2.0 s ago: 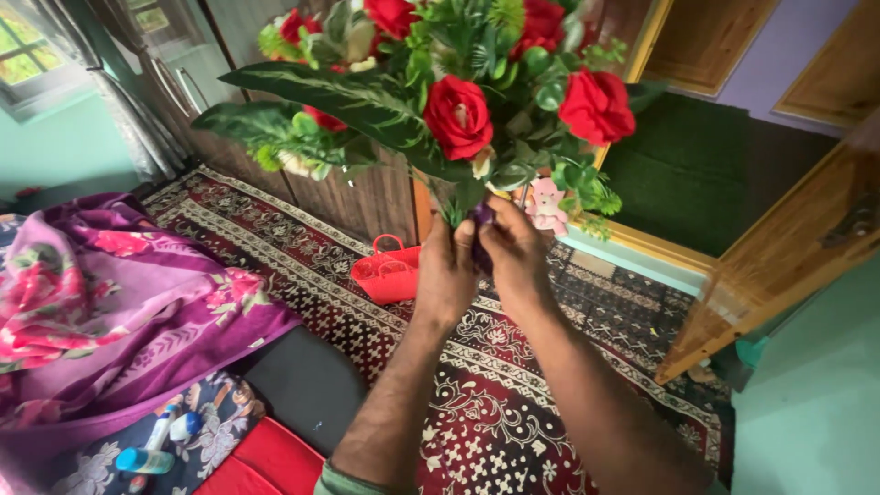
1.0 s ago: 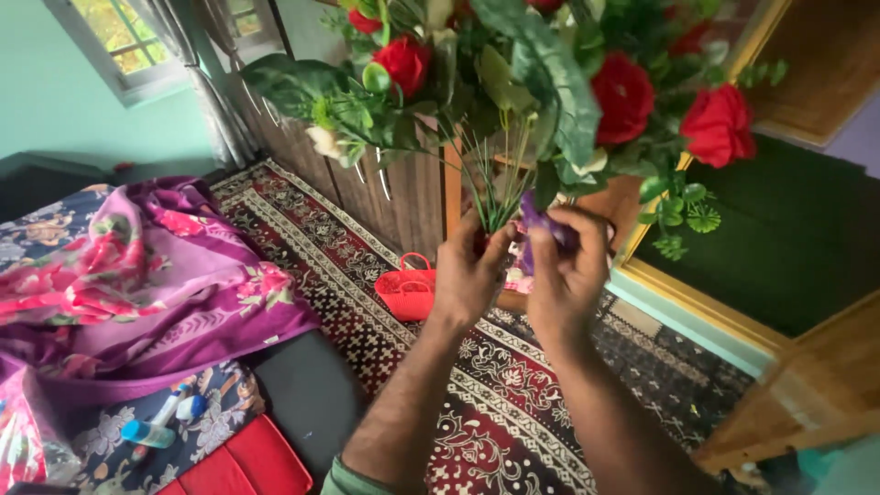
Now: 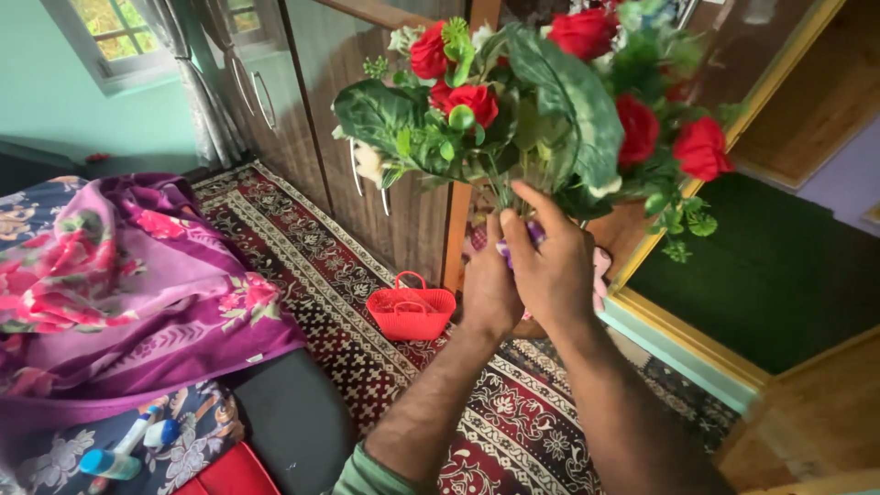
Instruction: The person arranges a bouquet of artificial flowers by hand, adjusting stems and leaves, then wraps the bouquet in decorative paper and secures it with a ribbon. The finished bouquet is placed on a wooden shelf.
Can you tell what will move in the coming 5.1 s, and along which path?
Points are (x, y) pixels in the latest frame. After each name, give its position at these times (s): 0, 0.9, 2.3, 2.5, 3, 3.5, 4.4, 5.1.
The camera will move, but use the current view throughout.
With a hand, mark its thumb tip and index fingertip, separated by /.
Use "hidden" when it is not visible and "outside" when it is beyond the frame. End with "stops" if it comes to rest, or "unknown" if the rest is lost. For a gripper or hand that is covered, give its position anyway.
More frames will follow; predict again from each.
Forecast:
artificial bouquet of red roses and white buds: (516, 131) (502, 129) (483, 132) (489, 128) (475, 125) (505, 125) (524, 151) (527, 140)
small purple cloth: (517, 242) (501, 265) (529, 243) (521, 243) (509, 243) (514, 234) (540, 236) (544, 237)
left hand: (532, 256)/(501, 212) (497, 249)/(488, 229) (493, 251)/(503, 245) (497, 244)/(497, 214) (494, 238)/(486, 215) (497, 243)/(505, 225) (521, 234)/(525, 222) (506, 214)/(523, 243)
right hand: (506, 215)/(517, 187) (508, 225)/(501, 226) (521, 225)/(526, 202) (501, 221)/(508, 220) (485, 225)/(500, 193) (499, 216)/(505, 208) (529, 216)/(538, 192) (527, 215)/(543, 201)

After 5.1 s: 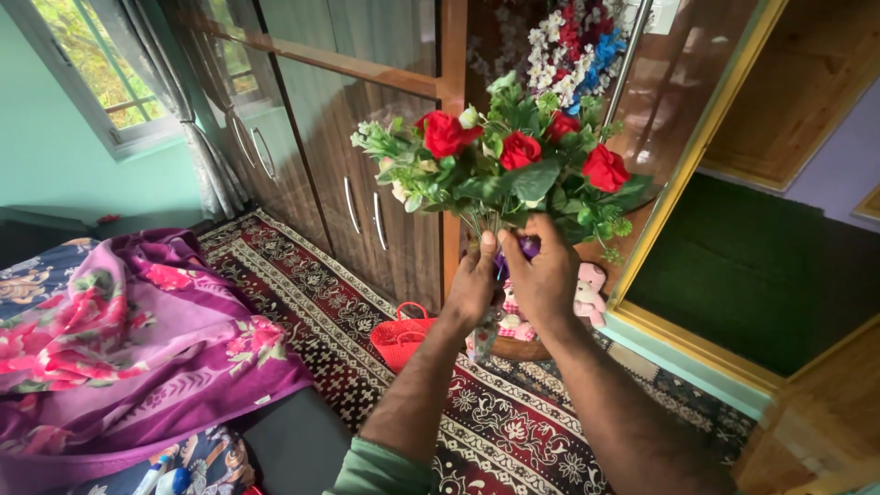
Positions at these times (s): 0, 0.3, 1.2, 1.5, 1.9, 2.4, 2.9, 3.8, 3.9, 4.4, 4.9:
artificial bouquet of red roses and white buds: (498, 165) (501, 168) (500, 176) (504, 171) (507, 131) (500, 113) (499, 124) (491, 133) (486, 141) (457, 133) (473, 143)
small purple cloth: (520, 250) (520, 254) (533, 308) (501, 369) (517, 310) (539, 228) (523, 232) (504, 242) (503, 246) (495, 238) (545, 208)
left hand: (486, 233)/(506, 260) (493, 241)/(510, 266) (488, 240)/(502, 273) (482, 225)/(516, 267) (520, 238)/(505, 242) (500, 225)/(508, 238) (495, 224)/(502, 246) (475, 225)/(506, 243) (472, 226)/(502, 239) (456, 220)/(484, 235) (481, 233)/(483, 250)
right hand: (503, 232)/(516, 218) (503, 236)/(514, 219) (522, 289)/(536, 274) (478, 336)/(488, 307) (478, 307)/(492, 286) (557, 216)/(554, 201) (499, 210)/(508, 205) (519, 208)/(513, 200) (514, 204)/(512, 200) (497, 239)/(491, 219) (542, 220)/(542, 197)

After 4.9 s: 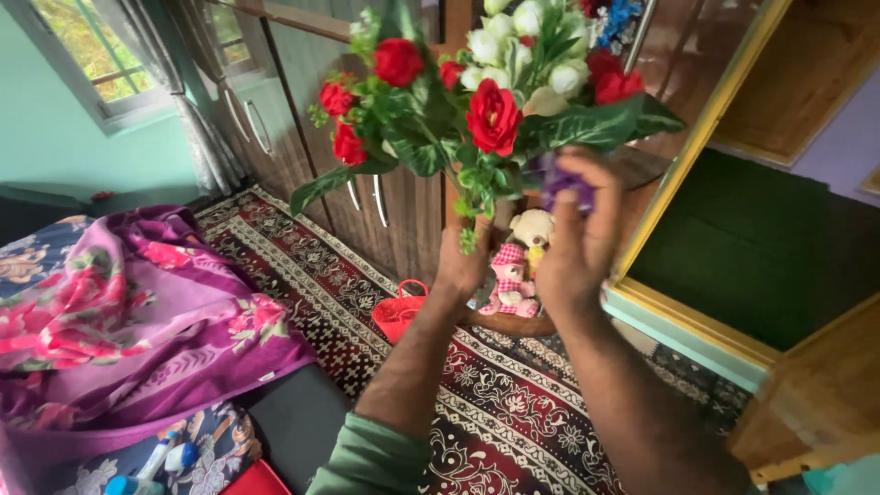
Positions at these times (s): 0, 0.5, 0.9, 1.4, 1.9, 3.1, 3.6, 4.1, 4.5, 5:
artificial bouquet of red roses and white buds: (481, 117) (540, 130) (549, 125) (534, 128) (514, 126) (551, 110) (567, 105) (539, 111) (434, 156) (236, 296)
small purple cloth: (565, 186) (543, 240) (558, 235) (557, 216) (556, 180) (563, 199) (574, 221) (552, 224) (470, 257) (373, 376)
left hand: (489, 212)/(490, 230) (533, 219)/(549, 228) (545, 205)/(552, 220) (534, 204)/(553, 216) (528, 182)/(544, 207) (543, 183)/(564, 199) (545, 196)/(568, 212) (522, 207)/(547, 221) (443, 246)/(462, 251) (321, 383)/(340, 358)
right hand: (562, 198)/(562, 174) (534, 262)/(533, 230) (556, 247)/(560, 217) (531, 247)/(554, 202) (550, 213)/(552, 185) (554, 231)/(558, 199) (566, 234)/(574, 217) (546, 230)/(551, 212) (468, 271)/(469, 243) (363, 383)/(351, 364)

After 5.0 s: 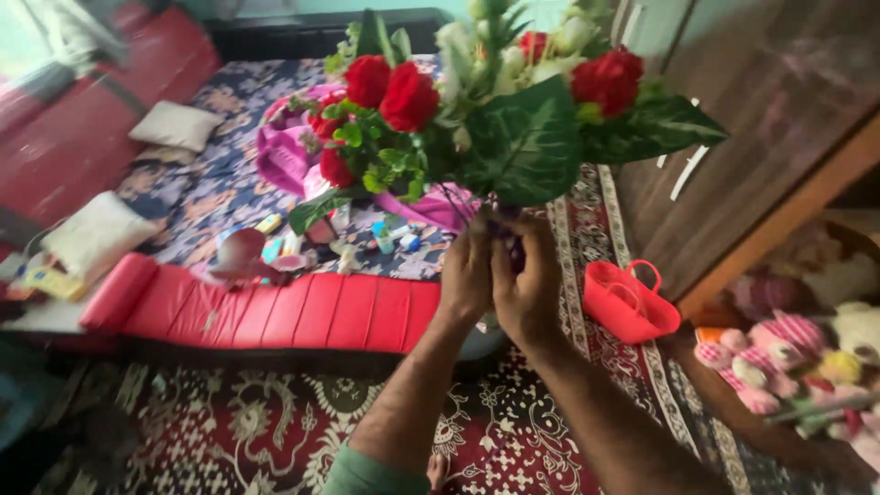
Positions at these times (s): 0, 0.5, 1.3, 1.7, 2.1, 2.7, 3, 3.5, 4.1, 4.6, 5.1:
artificial bouquet of red roses and white buds: (474, 124) (372, 116) (462, 147) (542, 123) (585, 96) (715, 109) (839, 180) outside outside outside outside
small purple cloth: (507, 237) (411, 217) (477, 202) (562, 207) (591, 179) (672, 208) (784, 276) outside outside hidden hidden
left hand: (477, 218)/(503, 221) (375, 207)/(407, 213) (448, 186)/(470, 219) (538, 187)/(559, 215) (570, 180)/(594, 197) (659, 173)/(665, 204) (759, 233)/(767, 263) outside outside outside outside
right hand: (498, 235)/(500, 215) (408, 226)/(404, 203) (469, 211)/(475, 185) (556, 218)/(559, 194) (593, 201)/(589, 169) (663, 230)/(666, 211) (767, 271)/(784, 266) outside outside outside outside

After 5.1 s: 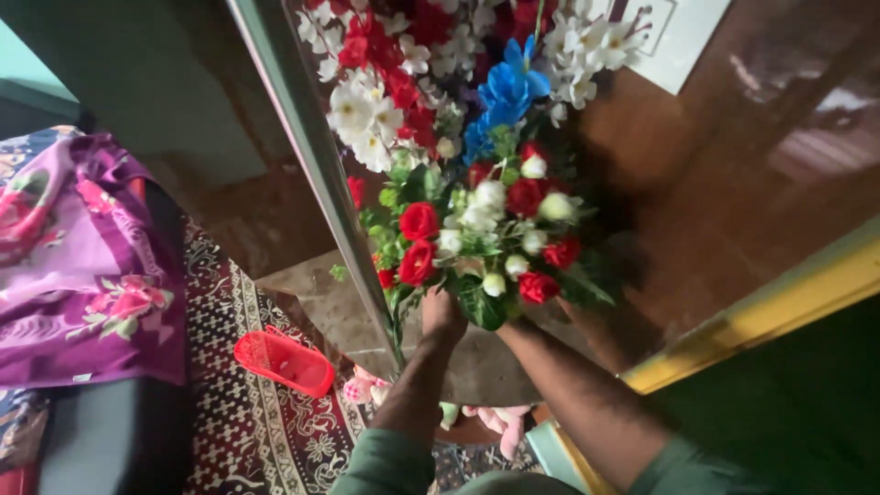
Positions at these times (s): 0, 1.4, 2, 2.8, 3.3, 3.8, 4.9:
artificial bouquet of red roses and white buds: (474, 234) (461, 228) (466, 222) (455, 208) (465, 209) (446, 202) (446, 202)
small purple cloth: hidden hidden hidden hidden hidden (488, 314) outside
left hand: (457, 301)/(458, 279) (449, 290)/(448, 277) (448, 296)/(442, 284) (452, 295)/(425, 277) (460, 307)/(419, 290) (462, 350)/(441, 332) outside
right hand: (445, 270)/(458, 258) (444, 246)/(457, 231) (443, 258)/(456, 240) (439, 264)/(453, 243) (437, 272)/(451, 249) (465, 315)/(484, 289) outside

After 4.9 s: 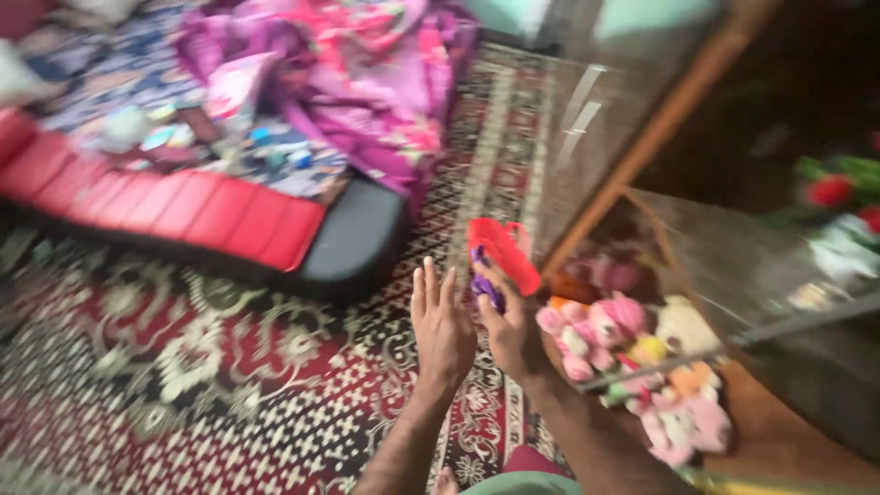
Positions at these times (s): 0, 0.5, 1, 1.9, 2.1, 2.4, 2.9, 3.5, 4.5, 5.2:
small purple cloth: (485, 285) (255, 240) (125, 214) outside outside outside outside (120, 84) (227, 94) (273, 98)
bouquet in pink cellophane wrap: (236, 87) (236, 87) (236, 87) (236, 87) (236, 87) (236, 87) (236, 87) (236, 87) (236, 87) (259, 52)
left hand: (460, 308)/(457, 273) (245, 258)/(205, 231) (144, 254)/(91, 242) outside outside outside (4, 82)/(5, 54) (122, 102)/(122, 80) (183, 76)/(182, 64) (168, 72)/(174, 78)
right hand: (483, 295)/(480, 267) (262, 252)/(248, 224) (123, 218)/(109, 210) outside outside outside outside (114, 80)/(121, 80) (216, 89)/(228, 96) (272, 100)/(278, 104)

